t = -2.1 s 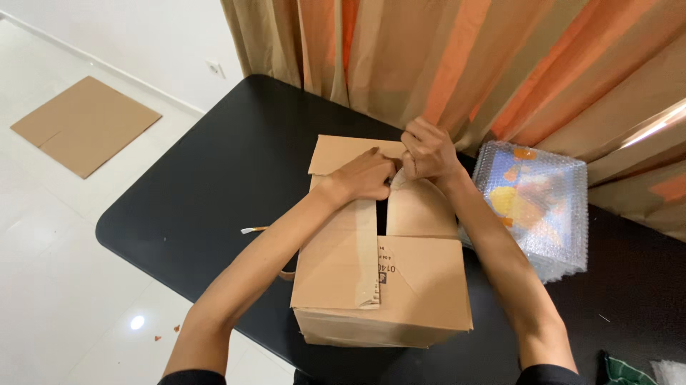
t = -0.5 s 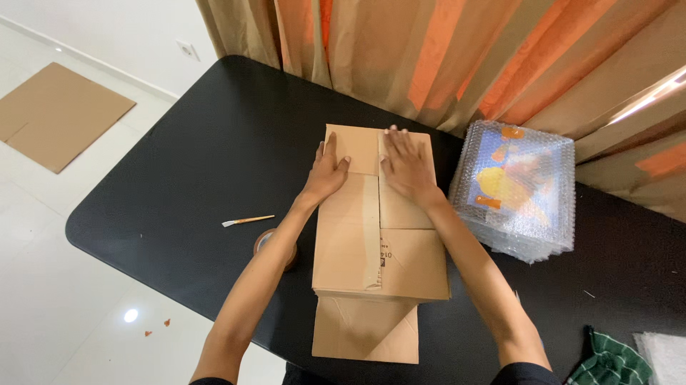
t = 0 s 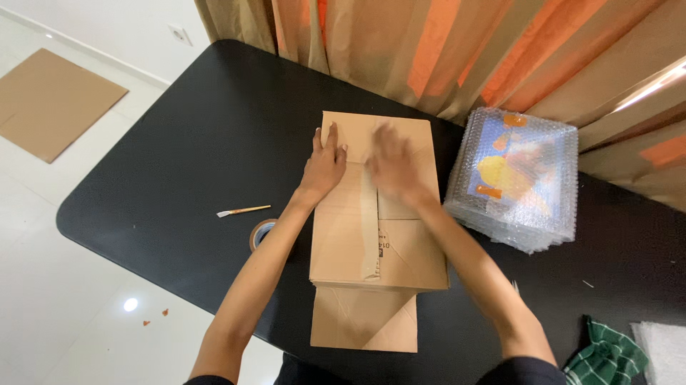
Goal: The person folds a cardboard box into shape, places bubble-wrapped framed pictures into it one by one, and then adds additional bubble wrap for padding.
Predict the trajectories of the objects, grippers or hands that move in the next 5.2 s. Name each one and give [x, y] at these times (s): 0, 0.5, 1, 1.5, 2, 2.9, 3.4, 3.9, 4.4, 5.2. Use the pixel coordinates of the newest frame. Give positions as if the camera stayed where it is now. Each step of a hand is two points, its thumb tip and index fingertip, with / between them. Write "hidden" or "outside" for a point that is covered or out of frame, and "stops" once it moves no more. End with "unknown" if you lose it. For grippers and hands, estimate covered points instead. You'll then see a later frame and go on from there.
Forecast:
brown cardboard box: [376, 214] [372, 219] [373, 220] [348, 228] [458, 185] [443, 251] [441, 259] [437, 253] [418, 261] [430, 271]
left hand: [343, 149]/[334, 127] [406, 159]/[419, 136] [383, 105]/[367, 123] [327, 113]/[313, 134] [261, 130]/[267, 142] [338, 215]/[350, 215] [444, 265]/[449, 247] outside [403, 348]/[405, 332] [416, 347]/[423, 348]
right hand: [370, 157]/[375, 129] [365, 231]/[372, 200] [438, 320]/[445, 300] [422, 299]/[409, 285] [541, 379]/[607, 356] [632, 362]/[587, 330] [525, 300]/[526, 294] [516, 225]/[522, 195] [481, 222]/[488, 200] [509, 240]/[503, 231]

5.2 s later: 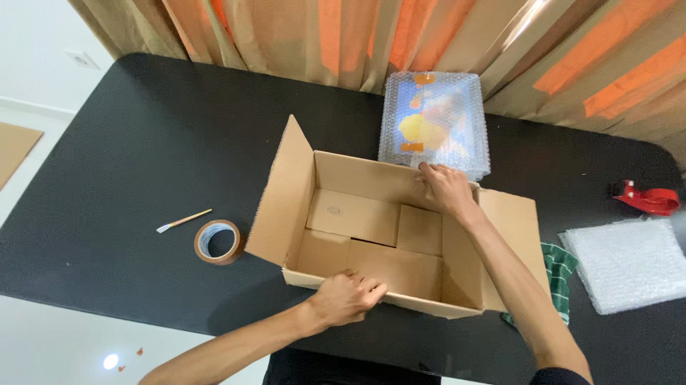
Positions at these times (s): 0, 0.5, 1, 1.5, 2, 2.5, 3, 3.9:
brown cardboard box: [381, 233] [387, 240] [380, 239] [378, 258] stops
bubble-wrapped blue and yellow picture: [434, 121] [434, 121] [434, 121] [434, 121] [434, 121] [434, 121] [440, 113] [452, 89]
left hand: [367, 297]/[371, 296] [339, 183]/[325, 158] [308, 201]/[315, 181] [291, 192]/[300, 176] [299, 185]/[304, 172] [376, 108]/[376, 109] [399, 124]/[387, 127] [404, 102]/[398, 106]
right hand: [433, 183]/[426, 176] [450, 186]/[463, 162] [468, 210]/[472, 196] [480, 222]/[477, 202] [477, 214]/[478, 201] [497, 136]/[500, 136] [470, 132]/[481, 136] [486, 107]/[496, 108]

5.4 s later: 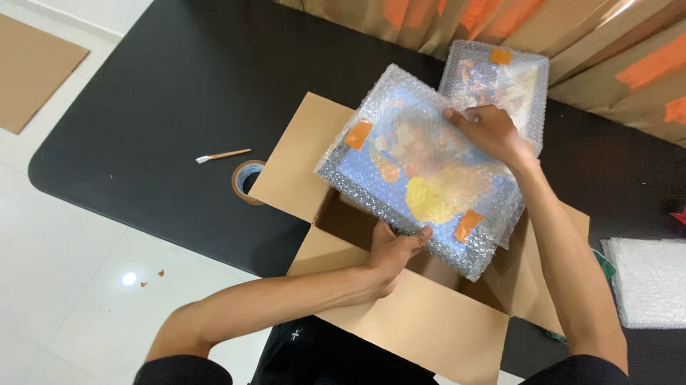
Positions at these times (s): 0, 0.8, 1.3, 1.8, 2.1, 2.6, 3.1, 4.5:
bubble-wrapped blue and yellow picture: [426, 171] [424, 202] [423, 200] [429, 192] [433, 185] [438, 200] [421, 225] [388, 227]
left hand: [434, 230]/[411, 221] [390, 111]/[380, 107] [385, 116]/[378, 108] [382, 119]/[381, 108] [380, 120]/[383, 115] [366, 144]/[369, 140] [368, 158]/[371, 150] [328, 172]/[327, 161]
right hand: [447, 114]/[462, 131] [446, 140]/[474, 157] [440, 145]/[469, 165] [440, 149]/[456, 164] [445, 149]/[463, 155] [525, 212]/[537, 221] [488, 246]/[487, 249] [438, 237]/[433, 243]

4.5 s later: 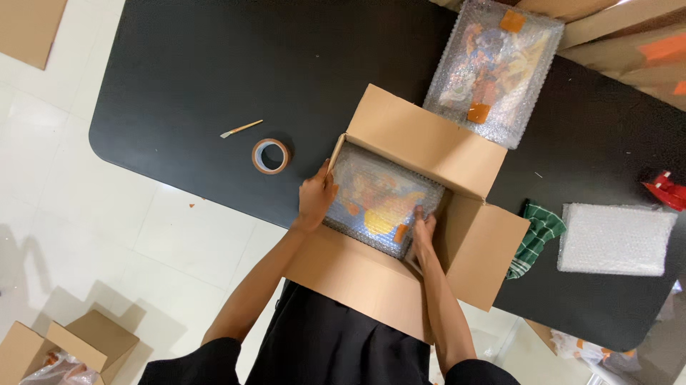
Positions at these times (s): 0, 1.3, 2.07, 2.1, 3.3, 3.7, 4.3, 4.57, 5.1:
bubble-wrapped multicolored picture: [494, 71] [501, 69] [501, 67] [501, 67] [466, 108] [404, 189] [399, 207] [402, 217] [400, 214]
left hand: [329, 174]/[328, 161] [447, 74]/[446, 59] [465, 60]/[453, 57] [464, 60]/[452, 57] [445, 164]/[428, 152] [395, 234]/[373, 230] [387, 246]/[379, 241] [362, 253]/[360, 244] [415, 172]/[414, 167]
right hand: [420, 209]/[416, 211] [544, 103]/[554, 103] [539, 81]/[544, 89] [539, 81]/[544, 89] [521, 89]/[528, 72] [440, 163]/[443, 145] [427, 178]/[426, 162] [428, 182]/[428, 170] [422, 183]/[423, 171]

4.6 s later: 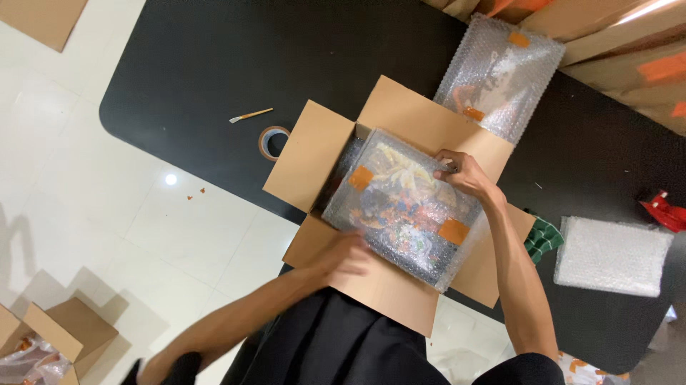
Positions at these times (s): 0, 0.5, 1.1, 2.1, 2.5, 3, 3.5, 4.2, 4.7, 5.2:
bubble-wrapped multicolored picture: [405, 207] [400, 205] [405, 196] [401, 213] [390, 211] [380, 209] [376, 209] [368, 225] stops
bubble-wrapped gray and white picture: [501, 78] [501, 78] [501, 78] [501, 78] [501, 78] [501, 78] [501, 78] [501, 78] [486, 95] [487, 94]
left hand: [364, 237]/[361, 232] [421, 162]/[420, 159] [416, 155]/[406, 158] [403, 167]/[408, 159] [340, 168]/[333, 147] [334, 176]/[333, 170] [336, 176]/[335, 165] [439, 83]/[441, 79] [447, 94]/[443, 91] [455, 89]/[441, 89]
right hand: [433, 174]/[433, 163] [426, 176]/[428, 165] [474, 207]/[497, 209] [453, 223]/[444, 227] [442, 222]/[436, 225] [428, 215]/[421, 217] [421, 214]/[422, 228] [537, 132]/[538, 133] [517, 121]/[528, 124] [525, 107]/[524, 117]

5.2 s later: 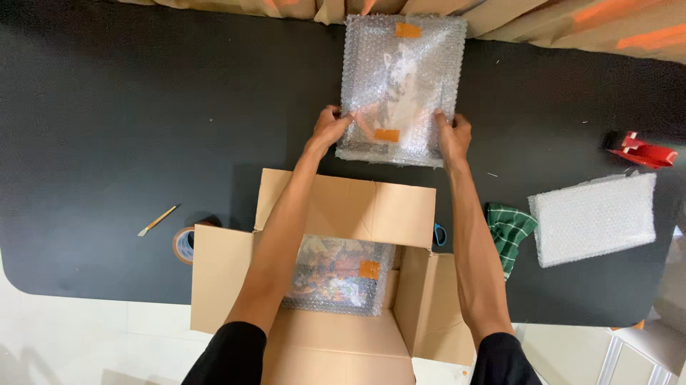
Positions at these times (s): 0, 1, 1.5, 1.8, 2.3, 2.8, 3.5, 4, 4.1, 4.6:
bubble-wrapped gray and white picture: [402, 88] [402, 78] [336, 217] [350, 246] [333, 292] [328, 291] [321, 279] [321, 279] [321, 275] [327, 272]
left hand: [355, 114]/[344, 114] [359, 158]/[348, 129] [350, 330]/[342, 306] [285, 336]/[286, 320] [277, 275]/[282, 262] [310, 283]/[317, 276] [346, 269]/[341, 246] [328, 262]/[333, 250] [323, 263]/[332, 248] [317, 265]/[328, 247]
right hand: [436, 114]/[442, 119] [463, 88]/[466, 109] [378, 215]/[400, 211] [381, 245]/[399, 241] [348, 282]/[368, 267] [325, 287]/[344, 266] [337, 274]/[343, 255] [346, 274]/[346, 262] [351, 278]/[361, 271] [363, 280]/[378, 263]

